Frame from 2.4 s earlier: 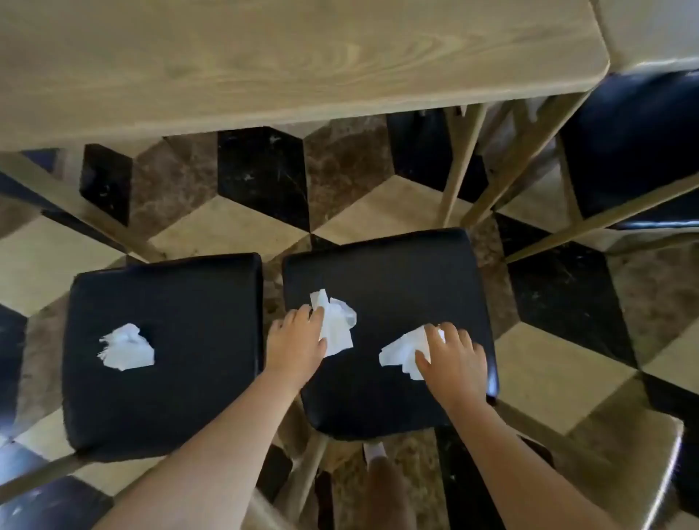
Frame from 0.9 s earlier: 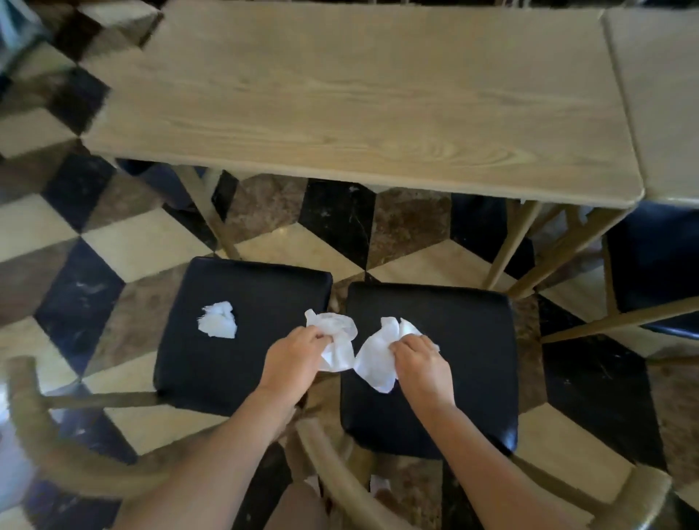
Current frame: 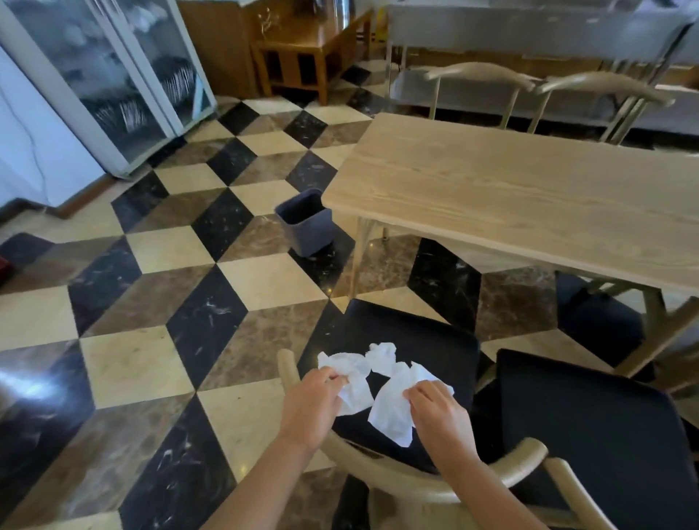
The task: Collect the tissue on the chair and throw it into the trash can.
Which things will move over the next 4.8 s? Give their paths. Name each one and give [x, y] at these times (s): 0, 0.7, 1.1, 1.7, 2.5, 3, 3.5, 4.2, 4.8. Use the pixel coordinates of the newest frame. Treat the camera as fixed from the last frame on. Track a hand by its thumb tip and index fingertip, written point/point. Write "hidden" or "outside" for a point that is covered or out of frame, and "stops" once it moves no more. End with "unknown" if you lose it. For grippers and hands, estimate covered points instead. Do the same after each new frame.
crumpled white tissue: [348, 379] [337, 285] [333, 279] [334, 286] [322, 331] [305, 316] [198, 276] [191, 213] [238, 160]
crumpled white tissue: [399, 402] [326, 323] [318, 311] [318, 309] [327, 343] [312, 329] [206, 285] [193, 230] [242, 169]
small crumpled white tissue: [381, 357] [381, 357] [381, 357] [381, 357] [384, 360] [351, 322] [251, 273] [223, 211] [264, 159]
left hand: [336, 390]/[347, 372] [322, 308]/[327, 304] [321, 294]/[324, 295] [323, 292]/[323, 292] [310, 339]/[316, 339] [291, 337]/[299, 324] [186, 289]/[193, 291] [178, 227]/[183, 217] [228, 168]/[233, 162]
right hand: [417, 431]/[411, 410] [332, 335]/[331, 317] [327, 309]/[324, 302] [327, 305]/[328, 293] [385, 385]/[378, 371] [352, 338]/[347, 329] [253, 298]/[245, 285] [216, 218]/[213, 214] [262, 160]/[259, 159]

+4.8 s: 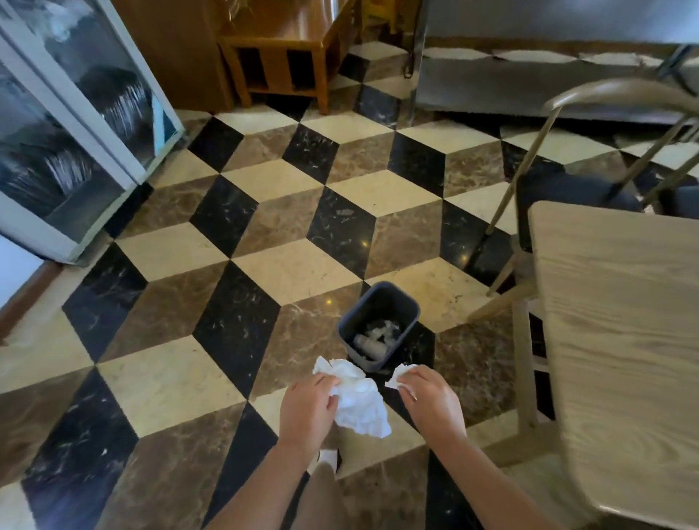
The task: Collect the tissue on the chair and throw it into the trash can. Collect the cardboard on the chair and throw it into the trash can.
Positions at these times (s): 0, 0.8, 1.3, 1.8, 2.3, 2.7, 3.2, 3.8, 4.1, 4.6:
crumpled white tissue: [342, 377] [365, 311] [368, 295] hidden hidden hidden hidden hidden hidden hidden
crumpled white tissue: [364, 409] [366, 332] [370, 310] hidden hidden hidden hidden hidden hidden hidden
small crumpled white tissue: [401, 377] [388, 310] [383, 290] hidden hidden hidden hidden hidden hidden hidden
left hand: [331, 407]/[337, 392] [360, 321]/[363, 318] [360, 313]/[363, 305] [341, 214]/[334, 214] [286, 140]/[284, 139] [286, 103]/[289, 100] [361, 47]/[360, 49] [452, 0]/[451, 5] outside/[504, 0] outside
right hand: [404, 388]/[397, 385] [382, 313]/[382, 309] [381, 314]/[383, 308] [356, 205]/[360, 205] [309, 136]/[318, 134] [304, 103]/[314, 103] [378, 51]/[386, 51] [467, 9]/[473, 12] [513, 3]/[520, 6] outside/[620, 2]

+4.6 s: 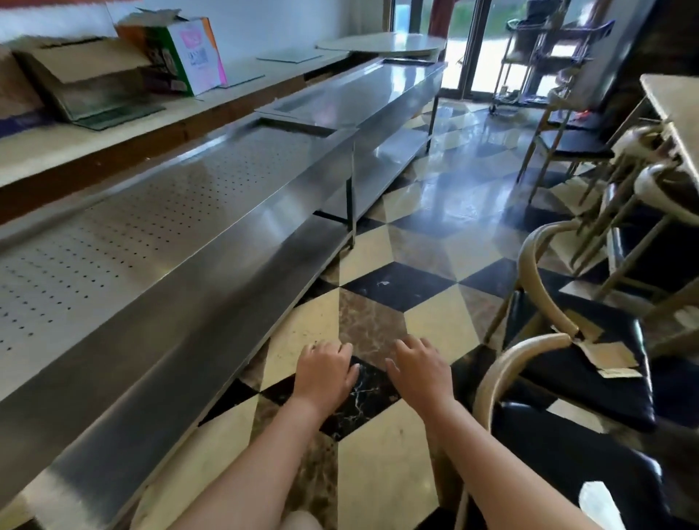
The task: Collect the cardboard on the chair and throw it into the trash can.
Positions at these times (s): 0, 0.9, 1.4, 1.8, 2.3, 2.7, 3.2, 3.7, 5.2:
cardboard piece with a hole: [581, 326] [581, 326] [581, 326] [581, 326] [581, 326] [576, 329] [587, 307] [616, 280] hidden
flat cardboard piece with tabs: [612, 357] [612, 357] [612, 357] [612, 357] [612, 357] [605, 354] [626, 343] [645, 301] [691, 431]
left hand: [359, 360]/[348, 352] [500, 228]/[500, 225] [586, 236]/[591, 236] [622, 270]/[624, 273] [594, 316]/[594, 318] [583, 322]/[585, 324] [588, 296]/[592, 302] [605, 272]/[621, 274] [682, 399]/[690, 405]
right hand: [386, 358]/[393, 352] [517, 237]/[525, 241] [600, 262]/[610, 267] [637, 294]/[647, 304] [623, 355]/[637, 366] [608, 364]/[634, 376] [631, 354]/[638, 356] [654, 318]/[662, 319] outside

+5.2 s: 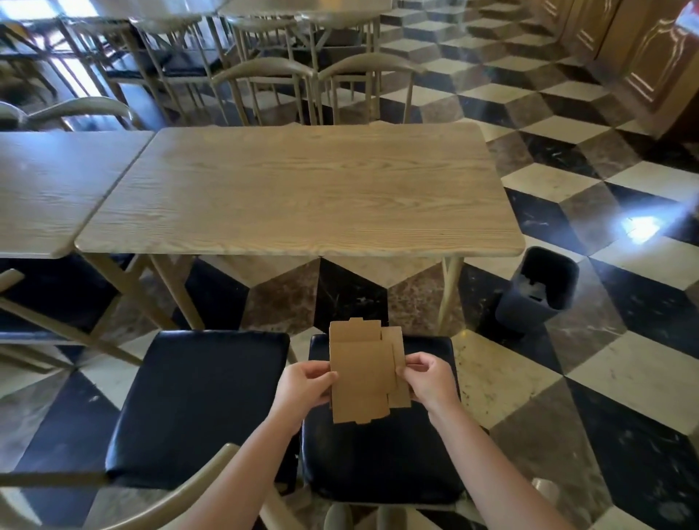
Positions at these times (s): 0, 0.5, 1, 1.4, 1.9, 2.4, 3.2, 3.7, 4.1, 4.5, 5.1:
flat white tissue: [380, 381] [380, 381] [370, 382] [374, 383] [429, 394] [621, 454] outside [681, 254] [636, 228] [586, 241] [552, 270]
flat cardboard piece with tabs: [366, 370] [341, 363] [330, 398] [334, 401] [378, 395] [523, 428] [620, 329] [588, 280] [569, 258] [540, 277] [518, 296]
left hand: [334, 372]/[337, 365] [319, 364]/[323, 358] [312, 390]/[316, 386] [316, 394]/[318, 389] [358, 391]/[358, 386] [528, 439]/[528, 432] [653, 317]/[642, 315] [617, 254]/[612, 253] [596, 222]/[596, 220] [556, 249]/[557, 248] [551, 283]/[545, 272]
right hand: [400, 365]/[397, 363] [381, 365]/[384, 360] [375, 389]/[370, 378] [386, 384]/[380, 380] [440, 397]/[438, 391] [643, 463]/[638, 460] outside outside/[688, 250] [646, 223]/[638, 225] [594, 239]/[593, 243] [557, 267]/[555, 266]

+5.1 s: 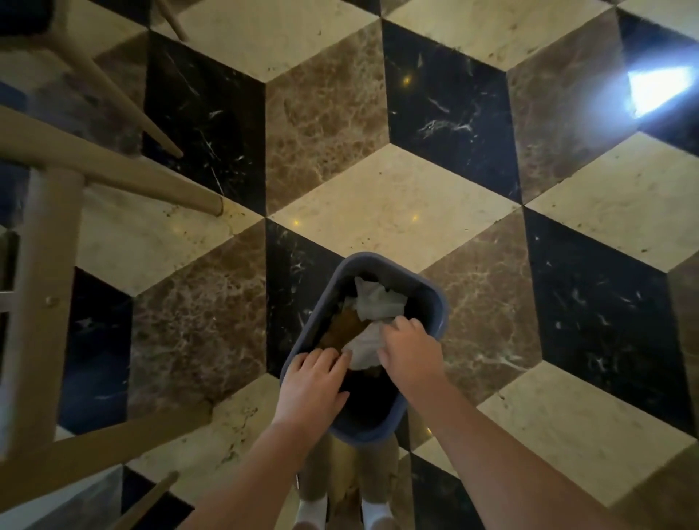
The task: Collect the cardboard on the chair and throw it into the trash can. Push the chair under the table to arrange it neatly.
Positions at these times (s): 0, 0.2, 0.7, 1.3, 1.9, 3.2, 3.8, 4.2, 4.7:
flat white tissue: [367, 345] [363, 378] hidden hidden hidden hidden hidden hidden hidden
left hand: [348, 394]/[348, 352] [342, 401]/[335, 344] unknown
right hand: [379, 340]/[382, 326] [379, 363]/[384, 346] unknown

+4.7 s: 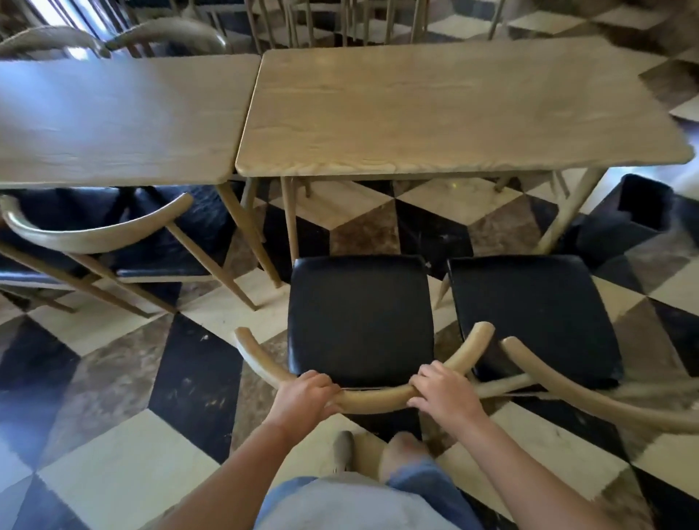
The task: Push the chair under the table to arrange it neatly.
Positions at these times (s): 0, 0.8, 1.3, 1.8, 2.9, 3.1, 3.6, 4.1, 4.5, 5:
wooden chair with black seat: [360, 328] [360, 265] [356, 237] [356, 232] [366, 228] stops
wooden chair with black seat: [535, 326] [535, 326] [535, 326] [535, 326] [535, 326] [535, 326] [534, 326] [528, 320] [509, 276] [496, 246]
left hand: [337, 413]/[338, 395] [351, 281]/[349, 272] [347, 218]/[344, 213] [346, 215]/[342, 207] [653, 383]/[621, 358] outside/[678, 378] outside/[698, 412] [678, 420]/[668, 415] [630, 351]/[625, 334] [599, 248]/[579, 246]
right hand: [403, 395]/[410, 380] [400, 273]/[405, 264] [390, 210]/[397, 205] [390, 210]/[395, 204] [676, 403]/[675, 385] outside outside outside [678, 331]/[678, 316] [631, 249]/[627, 240]

